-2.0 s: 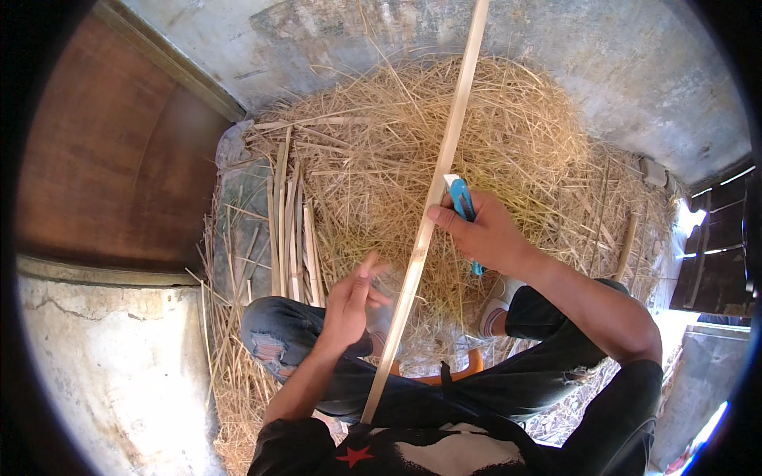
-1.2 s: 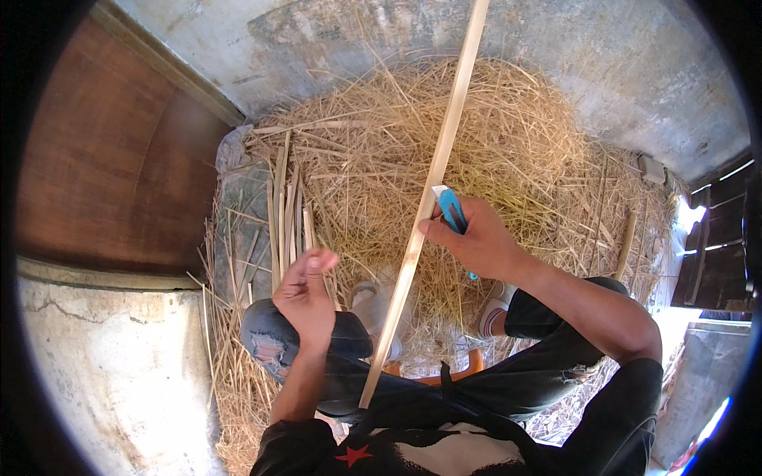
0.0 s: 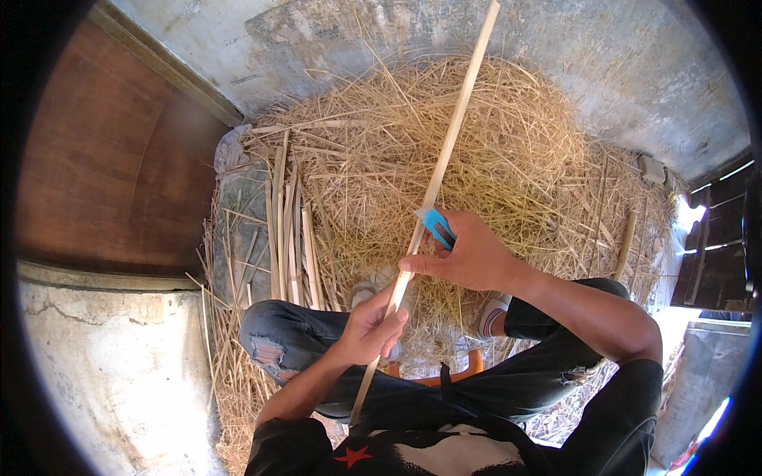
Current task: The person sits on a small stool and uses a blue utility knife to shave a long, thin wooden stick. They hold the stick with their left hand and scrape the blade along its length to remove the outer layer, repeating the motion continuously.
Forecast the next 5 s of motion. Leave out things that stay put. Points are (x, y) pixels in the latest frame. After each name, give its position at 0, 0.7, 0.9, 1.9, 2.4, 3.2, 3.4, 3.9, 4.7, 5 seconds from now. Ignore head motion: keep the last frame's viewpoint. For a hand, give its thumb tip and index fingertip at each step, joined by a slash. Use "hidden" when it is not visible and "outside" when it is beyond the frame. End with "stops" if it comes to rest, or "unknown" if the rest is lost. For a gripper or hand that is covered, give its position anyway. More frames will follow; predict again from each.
long thin wooden stick: (419, 232) (319, 220) (289, 217) (298, 276) (400, 278) (399, 242) (390, 241) (443, 275) (396, 242) (404, 238)
blue utility knife: (442, 231) (409, 295) (405, 281) (445, 254) (445, 242) (433, 203) (407, 242) (587, 108) (423, 226) (456, 160)
left hand: (403, 315)/(406, 274) (357, 285)/(350, 246) (349, 293)/(337, 242) (337, 353)/(303, 329) (385, 343)/(388, 305) (399, 263)/(398, 232) (392, 268)/(387, 238) (409, 319)/(416, 285) (388, 272)/(401, 254) (396, 268)/(406, 245)
right hand: (407, 252)/(434, 254) (388, 326)/(384, 285) (385, 313)/(389, 289) (456, 247)/(442, 227) (443, 246)/(440, 220) (422, 212)/(442, 210) (406, 235)/(433, 231) (573, 100)/(578, 124) (414, 237)/(438, 227) (442, 176)/(466, 176)

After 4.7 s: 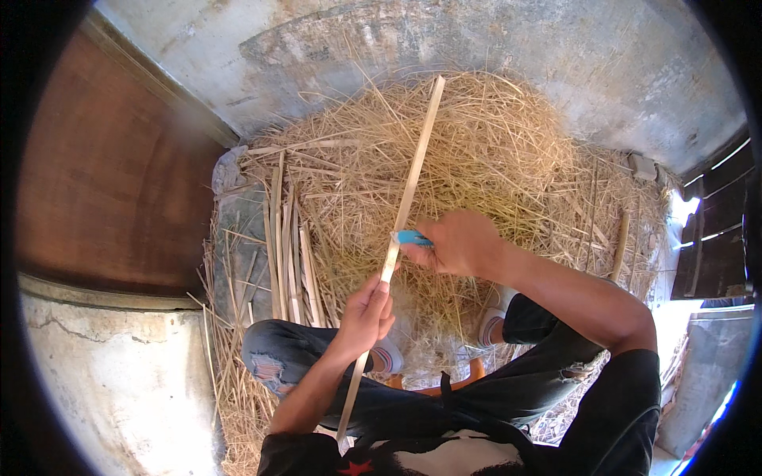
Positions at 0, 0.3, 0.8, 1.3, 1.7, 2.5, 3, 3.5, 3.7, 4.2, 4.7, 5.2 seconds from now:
long thin wooden stick: (392, 256) (399, 251) (396, 257) (404, 262) (399, 254) (408, 265) (396, 258) (396, 257) (412, 266) (422, 269) (417, 273) (406, 267)
blue utility knife: (417, 239) (445, 174) (424, 218) (570, 116) (417, 242) (549, 103) (428, 203) (417, 237) (478, 152) (502, 134) (512, 121) (427, 234)
left hand: (385, 284)/(397, 267) (392, 280)/(402, 258) (392, 292)/(396, 270) (387, 303)/(401, 290) (389, 286)/(400, 268) (386, 310)/(401, 290) (380, 299)/(395, 281) (376, 297)/(396, 283) (387, 302)/(407, 289) (395, 305)/(414, 291) (397, 309)/(412, 292) (391, 304)/(404, 284)
right hand: (408, 250)/(431, 239) (432, 190)/(456, 189) (421, 220)/(444, 213) (565, 116)/(574, 143) (414, 246)/(434, 239) (541, 107)/(553, 141) (427, 211)/(454, 218) (419, 234)/(446, 237) (460, 162)/(484, 182) (492, 133)/(508, 154) (504, 120)/(520, 148) (425, 226)/(450, 231)

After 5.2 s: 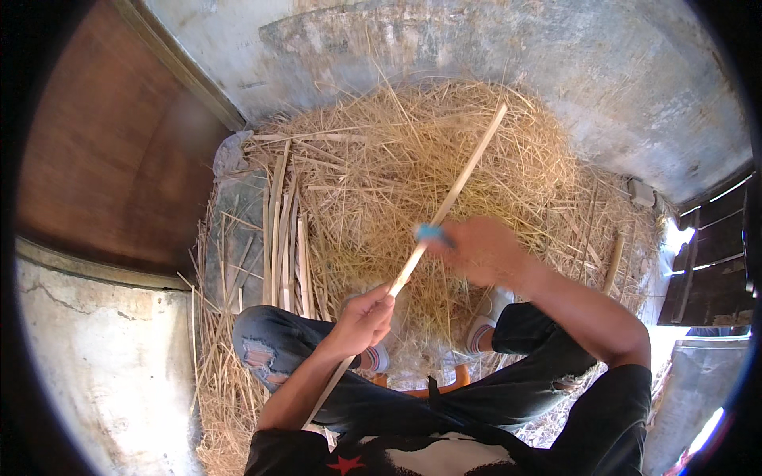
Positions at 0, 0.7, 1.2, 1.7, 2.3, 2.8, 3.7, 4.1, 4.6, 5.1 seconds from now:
long thin wooden stick: (410, 265) (409, 259) (408, 259) (411, 264) (388, 259) (392, 264) (406, 257) (412, 268) (422, 261) (407, 258)
blue utility knife: (433, 234) (422, 270) (442, 224) (522, 148) (427, 222) (439, 204) (439, 226) (495, 152) (534, 138) (461, 181)
left hand: (392, 301)/(405, 282) (392, 299)/(394, 272) (395, 302)/(393, 274) (395, 307)/(394, 279) (385, 295)/(378, 266) (387, 304)/(382, 276) (386, 296)/(400, 279) (393, 305)/(401, 283) (388, 306)/(410, 289) (377, 304)/(401, 288)
right hand: (433, 227)/(455, 235) (418, 273)/(437, 266) (439, 231)/(461, 235) (516, 147)/(533, 175) (420, 232)/(442, 239) (441, 210)/(458, 219) (436, 229)/(458, 236) (488, 152)/(507, 177) (526, 142)/(532, 161) (449, 201)/(468, 205)

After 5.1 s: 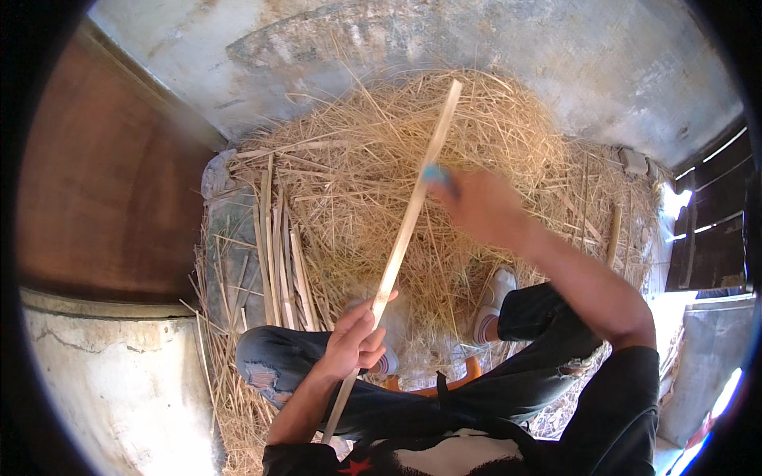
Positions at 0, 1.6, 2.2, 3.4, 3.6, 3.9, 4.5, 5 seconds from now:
long thin wooden stick: (394, 262) (370, 256) (406, 261) (420, 269) (427, 270) (418, 264) (408, 264) (400, 261)
blue utility knife: (439, 177) (409, 289) (442, 209) (489, 138) (503, 115) (465, 156) (455, 146) (419, 215)
left hand: (368, 312)/(392, 293) (385, 306)/(392, 302) (394, 316)/(415, 309) (403, 325)/(406, 294) (405, 327)/(412, 297) (399, 321)/(409, 293) (392, 312)/(402, 286) (389, 310)/(399, 282)
right hand: (428, 200)/(450, 200) (416, 304)/(430, 285) (411, 233)/(435, 218) (493, 131)/(505, 151) (507, 115)/(521, 139) (475, 145)/(483, 154) (454, 152)/(464, 165) (427, 207)/(434, 211)

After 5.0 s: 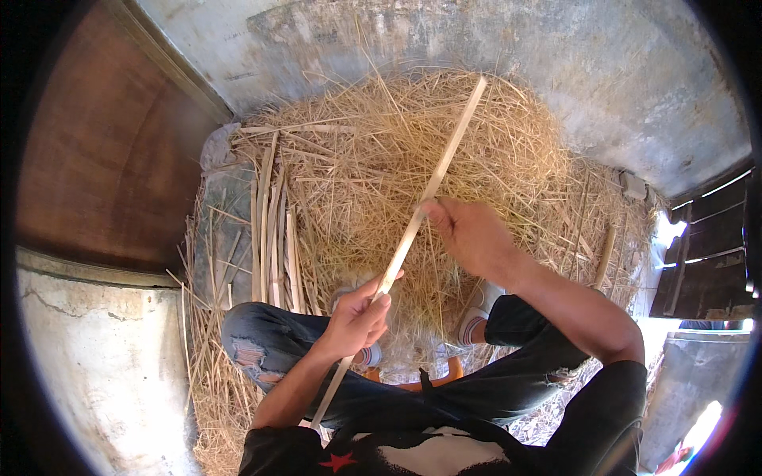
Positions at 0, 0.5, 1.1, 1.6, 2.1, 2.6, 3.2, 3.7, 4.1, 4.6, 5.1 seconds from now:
blue utility knife: (425, 207) (437, 190) (413, 221) (431, 183) (409, 224) (423, 229) (426, 237) (426, 239) (423, 246) (420, 252) (418, 259)
right hand: (435, 200)/(440, 205) (450, 179)/(459, 189) (432, 198)/(434, 202) (434, 192)/(435, 196) (412, 223)/(425, 227) (408, 232)/(427, 250) (405, 243)/(435, 256) (403, 245)/(434, 261) (402, 251)/(430, 268) (398, 259)/(424, 272) (396, 265)/(421, 278)

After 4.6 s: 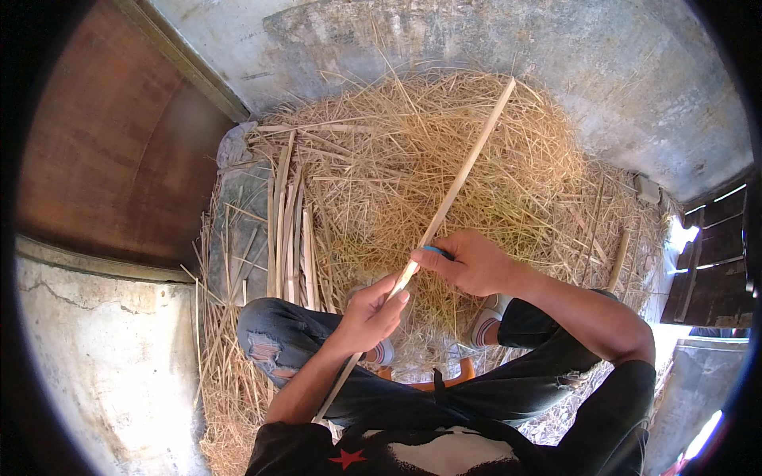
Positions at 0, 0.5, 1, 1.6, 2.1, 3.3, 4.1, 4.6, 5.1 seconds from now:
long thin wooden stick: (417, 257) (419, 255) (422, 254) (405, 245) (420, 252) (414, 247) (415, 254) stops
blue utility knife: (437, 252) (435, 259) (431, 267) (519, 225) (489, 171) (444, 206) (445, 242) (436, 250) (430, 255)
left hand: (405, 297)/(413, 269) (405, 296)/(413, 270) (407, 295)/(415, 271) (394, 284)/(398, 257) (407, 293)/(408, 263) stops
right hand: (416, 259)/(440, 273) (414, 265)/(437, 278) (413, 282)/(437, 289) (518, 221)/(533, 222) (481, 171)/(500, 185) (437, 219)/(453, 225) (424, 248)/(457, 263) (416, 260)/(443, 270) (410, 264)/(440, 278)

